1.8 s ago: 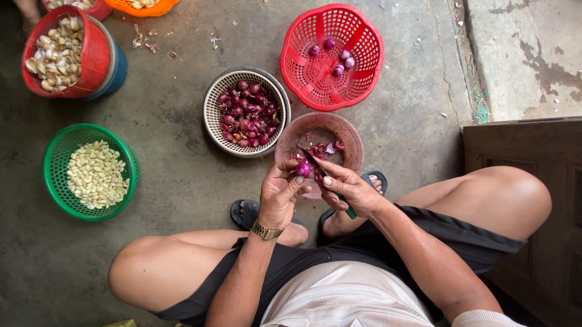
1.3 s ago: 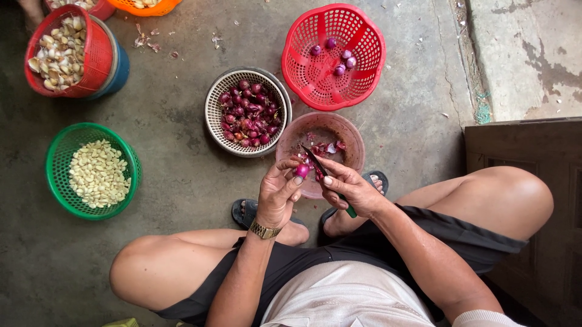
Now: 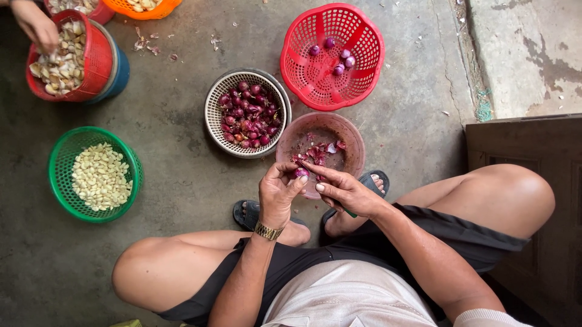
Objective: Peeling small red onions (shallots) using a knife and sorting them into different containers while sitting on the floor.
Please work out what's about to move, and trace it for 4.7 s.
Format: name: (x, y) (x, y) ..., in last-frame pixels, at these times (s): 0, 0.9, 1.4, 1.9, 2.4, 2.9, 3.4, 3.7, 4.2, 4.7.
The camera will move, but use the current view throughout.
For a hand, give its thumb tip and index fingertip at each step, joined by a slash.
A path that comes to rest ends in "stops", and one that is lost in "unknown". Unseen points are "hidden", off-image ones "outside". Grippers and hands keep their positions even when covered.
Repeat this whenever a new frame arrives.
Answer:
green-handled knife: (331, 191) (330, 185) (332, 182) (331, 188) (325, 190) (329, 183) (326, 188) (338, 170) (345, 166) (342, 179)
purple shallot: (300, 174) (303, 172) (297, 170) (300, 168) (300, 168) (303, 171) (298, 172) (299, 155) (315, 106) (333, 50)
left hand: (305, 179)/(295, 168) (300, 178)/(295, 158) (290, 176)/(292, 160) (294, 176)/(292, 162) (293, 174)/(291, 162) (292, 175)/(296, 159) (301, 177)/(292, 163) (293, 153)/(295, 149) (263, 120)/(262, 115) (267, 139)/(265, 137)
right hand: (320, 187)/(306, 164) (326, 185)/(311, 161) (329, 180)/(316, 155) (323, 190)/(309, 156) (322, 192)/(305, 159) (324, 183)/(311, 153) (321, 189)/(306, 166) (336, 157)/(329, 137) (326, 168)/(332, 175) (313, 193)/(325, 151)

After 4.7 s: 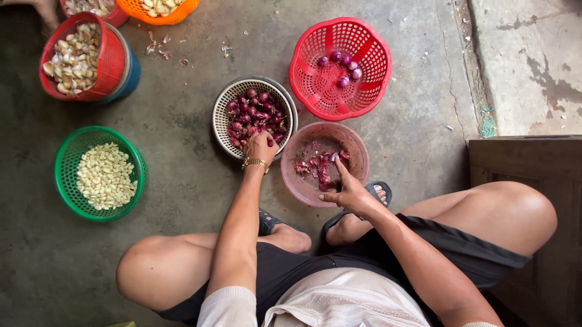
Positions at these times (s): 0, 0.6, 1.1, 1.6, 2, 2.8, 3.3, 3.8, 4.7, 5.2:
green-handled knife: (346, 186) (336, 192) (328, 196) (325, 194) (326, 193) (335, 188) (328, 191) (329, 192) (338, 191) (335, 193)
left hand: (274, 143)/(271, 142) (308, 173)/(303, 160) (306, 183)/(298, 170) (307, 183)/(296, 171) (312, 184)/(301, 176) (301, 175)/(294, 165) (306, 180)/(298, 169) (313, 183)/(302, 175) (303, 176)/(299, 160) (307, 179)/(302, 167)
right hand: (318, 199)/(332, 157) (329, 185)/(315, 161) (323, 196)/(310, 166) (323, 198)/(309, 171) (322, 193)/(310, 172) (327, 182)/(322, 151) (324, 195)/(311, 168) (324, 193)/(312, 171) (329, 190)/(319, 155) (328, 187)/(315, 165)

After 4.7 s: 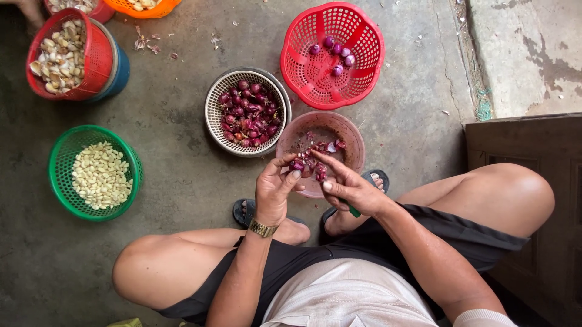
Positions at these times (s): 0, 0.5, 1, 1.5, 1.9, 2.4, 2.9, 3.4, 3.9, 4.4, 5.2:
green-handled knife: (335, 186) (332, 188) (330, 188) (333, 186) (333, 182) (331, 181) (336, 174) (341, 176) (336, 190) (332, 184) (330, 173)
purple shallot: (296, 165) (303, 169) (303, 170) (302, 167) (303, 163) (297, 163) (289, 163) (310, 117) (320, 44) stops
small shallot: hidden hidden hidden hidden hidden hidden hidden hidden hidden (277, 133) (294, 166)
left hand: (298, 173)/(293, 156) (303, 175)/(297, 163) (308, 177)/(300, 160) (301, 173)/(296, 159) (299, 172)/(295, 155) (289, 167)/(290, 151) (280, 165)/(282, 151) (299, 119)/(291, 113) (240, 138)/(238, 135) (275, 137)/(275, 126) (289, 167)/(291, 158)
right hand: (325, 185)/(314, 149) (324, 183)/(310, 160) (324, 187)/(310, 159) (325, 181)/(313, 158) (328, 180)/(316, 146) (327, 181)/(315, 155) (331, 170)/(324, 144) (334, 165)/(330, 144) (324, 177)/(318, 154) (323, 175)/(312, 153) (328, 169)/(318, 147)

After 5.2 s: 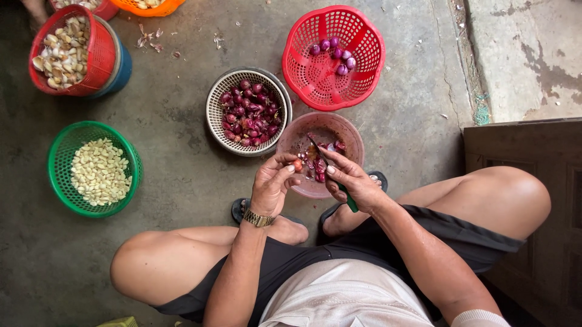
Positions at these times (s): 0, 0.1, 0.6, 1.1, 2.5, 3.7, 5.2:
green-handled knife: (333, 174) (334, 175) (327, 186) (328, 185) stops
left hand: (292, 167)/(293, 157) (292, 166)/(292, 154) (305, 172)/(298, 163) (316, 177)/(307, 171) (313, 177)/(305, 170) (309, 173)/(302, 164) (309, 172)/(300, 164)
right hand: (331, 169)/(321, 147) (330, 170)/(321, 144) (323, 192)/(310, 159) (325, 185)/(314, 165) (324, 189)/(313, 167) (327, 186)/(314, 163) (325, 186)/(312, 162)

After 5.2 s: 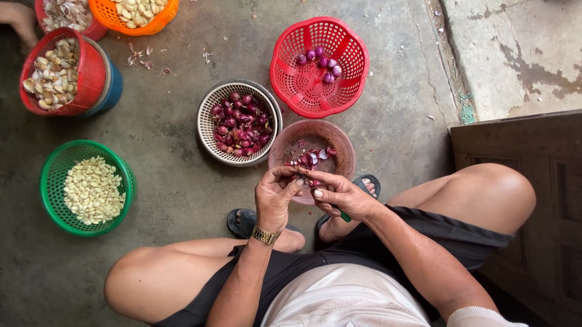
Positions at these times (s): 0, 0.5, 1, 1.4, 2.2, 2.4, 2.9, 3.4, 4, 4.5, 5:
green-handled knife: (324, 194) (326, 195) (322, 188) (323, 189) (322, 190) (322, 186) (328, 178) (337, 173) (334, 195) (323, 190) (320, 182)
small shallot: (297, 177) (299, 175) (298, 174) (295, 174) (296, 176) (295, 173) (294, 160) (306, 120) (321, 72) stops
reddish shallot: hidden hidden hidden hidden hidden hidden hidden hidden hidden (259, 143) (290, 172)
left hand: (301, 180)/(292, 172) (302, 183)/(295, 170) (298, 180)/(294, 167) (293, 179)/(292, 168) (295, 181)/(290, 172) (290, 179)/(289, 168) (289, 161)/(290, 156) (230, 137)/(228, 132) (231, 152)/(224, 145) (252, 141)/(253, 136) (289, 174)/(286, 164)
right hand: (317, 194)/(304, 171) (320, 196)/(304, 162) (322, 190)/(308, 167) (322, 190)/(311, 165) (322, 193)/(308, 167) (324, 189)/(313, 165) (324, 168)/(317, 150) (318, 178)/(319, 175) (315, 192)/(318, 160) (312, 183)/(305, 154) (323, 180)/(307, 165)

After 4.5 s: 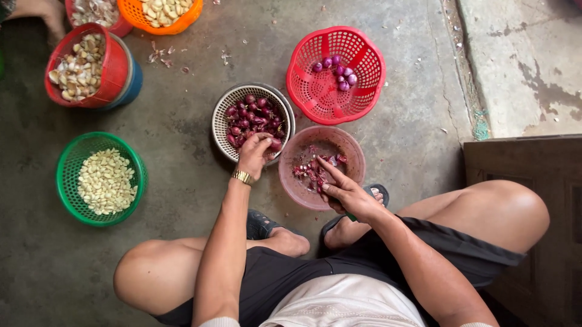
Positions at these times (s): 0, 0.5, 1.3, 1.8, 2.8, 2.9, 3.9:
green-handled knife: (336, 194) (334, 185) (334, 194) (338, 185) (351, 194) (349, 194) (338, 192)
reddish shallot: (275, 144) (305, 173) (310, 180) (312, 175) hidden hidden hidden
left hand: (268, 140)/(270, 136) (304, 175)/(301, 166) (319, 188)/(309, 178) (308, 180)/(311, 167) (257, 148)/(253, 145) (260, 146)/(255, 144) (316, 183)/(307, 160)
right hand: (326, 186)/(320, 157) (337, 184)/(323, 168) (328, 193)/(317, 172) (336, 186)/(328, 165) (339, 180)/(341, 157) (337, 181)/(336, 156) (335, 186)/(320, 164)

